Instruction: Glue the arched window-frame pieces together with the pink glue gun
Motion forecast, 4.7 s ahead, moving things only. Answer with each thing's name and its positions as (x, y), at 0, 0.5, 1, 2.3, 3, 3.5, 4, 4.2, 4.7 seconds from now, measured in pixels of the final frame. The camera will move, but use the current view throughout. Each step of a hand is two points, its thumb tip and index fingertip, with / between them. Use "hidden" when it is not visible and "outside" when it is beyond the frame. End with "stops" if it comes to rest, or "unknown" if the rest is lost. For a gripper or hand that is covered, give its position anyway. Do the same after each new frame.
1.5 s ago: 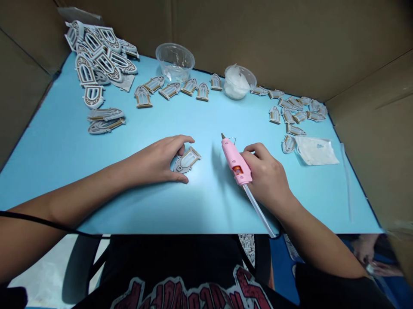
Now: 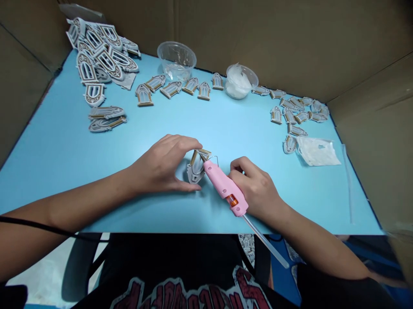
pink glue gun: (226, 187) (226, 187) (226, 187) (222, 184) (238, 158) (237, 160) stops
small white and gold arched window frame: (197, 167) (197, 165) (196, 164) (195, 165) (196, 168) (267, 112) stops
small white and gold arched window frame: (144, 95) (144, 95) (144, 95) (144, 95) (144, 95) (144, 95) (144, 95) (143, 95) (170, 140)
left hand: (200, 185)/(204, 152) (201, 184)/(203, 151) (202, 183)/(201, 149) (201, 181)/(201, 154) (194, 189)/(196, 154) (183, 193)/(162, 195) (180, 153)/(188, 127) (161, 125)/(153, 96) (169, 147)/(171, 145)
right hand: (235, 177)/(233, 188) (236, 176)/(234, 187) (237, 176)/(234, 187) (233, 175)/(229, 179) (242, 165)/(240, 165) (242, 165)/(239, 164) (242, 165)/(240, 167) (242, 166)/(238, 167) (240, 166)/(237, 166)

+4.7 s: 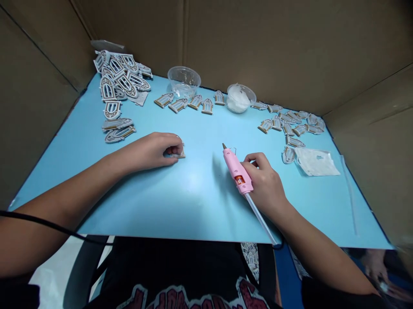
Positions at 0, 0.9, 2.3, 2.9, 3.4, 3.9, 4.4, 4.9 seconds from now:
pink glue gun: (237, 171) (226, 193) (226, 200) (227, 199) stops
small white and gold arched window frame: (177, 150) (194, 167) (198, 174) stops
left hand: (176, 156)/(177, 154) (189, 180)/(200, 148) (197, 186)/(210, 161) (197, 187)/(209, 157) (199, 187)/(208, 155) (198, 186)/(207, 155) (199, 184)/(206, 156) (201, 184)/(206, 161)
right hand: (241, 174)/(238, 174) (233, 183)/(231, 192) (234, 184)/(235, 200) (235, 184)/(236, 199) (235, 183)/(233, 196) (234, 183)/(230, 192) stops

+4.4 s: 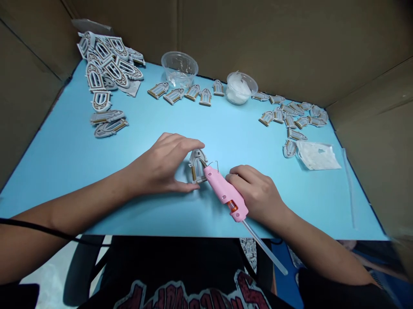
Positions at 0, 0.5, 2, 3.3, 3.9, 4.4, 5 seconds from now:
pink glue gun: (226, 193) (226, 193) (230, 179) (225, 189) stops
small white and gold arched window frame: (198, 166) (198, 168) (190, 161) (199, 171) (200, 171) (201, 169) (201, 168)
left hand: (198, 180)/(205, 150) (199, 180)/(204, 156) (188, 177)/(198, 136) (199, 185)/(208, 151) stops

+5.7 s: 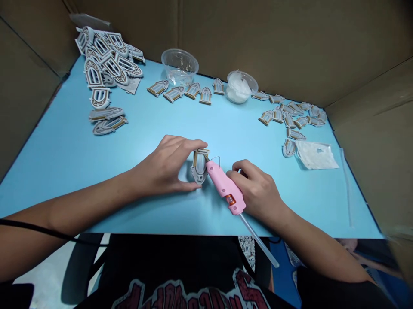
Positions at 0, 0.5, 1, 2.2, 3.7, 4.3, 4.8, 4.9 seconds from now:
pink glue gun: (226, 187) (224, 188) (238, 165) (252, 146) (247, 147) (251, 158) (268, 160) (265, 156)
small white and gold arched window frame: (199, 167) (199, 168) (194, 166) (251, 103) stops
small white and gold arched window frame: (206, 95) (206, 95) (206, 95) (206, 95) (199, 138) (197, 158) (195, 164) (193, 161)
small white and gold arched window frame: (218, 86) (218, 86) (218, 86) (218, 86) (185, 130) (178, 158) (181, 143) (181, 143)
left hand: (199, 181)/(206, 151) (199, 181)/(207, 153) (192, 182)/(200, 150) (199, 130)/(201, 113) (186, 156)/(195, 147) (187, 172)/(199, 139) (189, 175)/(191, 162) (189, 176)/(188, 160)
right hand: (236, 177)/(229, 182) (235, 177)/(228, 183) (245, 169)/(241, 169) (231, 157)/(226, 158) (228, 155)/(223, 156) (228, 164)/(229, 164) (240, 161)/(237, 163) (239, 159)/(237, 161)

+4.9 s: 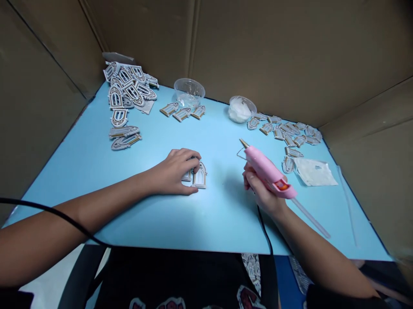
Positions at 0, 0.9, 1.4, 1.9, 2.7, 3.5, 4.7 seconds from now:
pink glue gun: (268, 173) (225, 182) (222, 185) (224, 184) (225, 185) (224, 185) (247, 164)
small white and gold arched window frame: (199, 175) (201, 161) (202, 165) (203, 164) (203, 164) (203, 164) (202, 178)
left hand: (196, 189)/(195, 174) (198, 175)/(204, 143) (199, 180)/(208, 148) (201, 180)/(207, 147) (203, 180)/(208, 148) (204, 179)/(206, 147) (203, 194)/(203, 161)
right hand: (244, 175)/(242, 176) (230, 173)/(225, 180) (230, 174)/(231, 186) (232, 174)/(233, 187) (233, 175)/(233, 187) (232, 176)/(231, 186) (246, 171)/(249, 175)

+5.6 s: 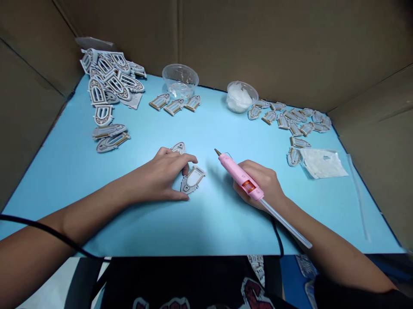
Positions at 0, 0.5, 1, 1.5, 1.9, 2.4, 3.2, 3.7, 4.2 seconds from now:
pink glue gun: (241, 177) (229, 197) stops
small white and gold arched window frame: (192, 180) (193, 176) (200, 182) (200, 181) stops
left hand: (188, 196)/(197, 166) (193, 195)/(200, 156) (203, 200)/(206, 163) (204, 201)/(204, 162) (204, 199)/(203, 160) (204, 199)/(205, 161) (203, 197)/(205, 162) (204, 197)/(206, 161) (205, 196)/(207, 164)
right hand: (237, 177)/(237, 183) (233, 186)/(233, 196) (236, 186)/(237, 202) (237, 186)/(238, 201) (238, 186)/(239, 201) (239, 186)/(239, 201) (236, 186)/(233, 197) stops

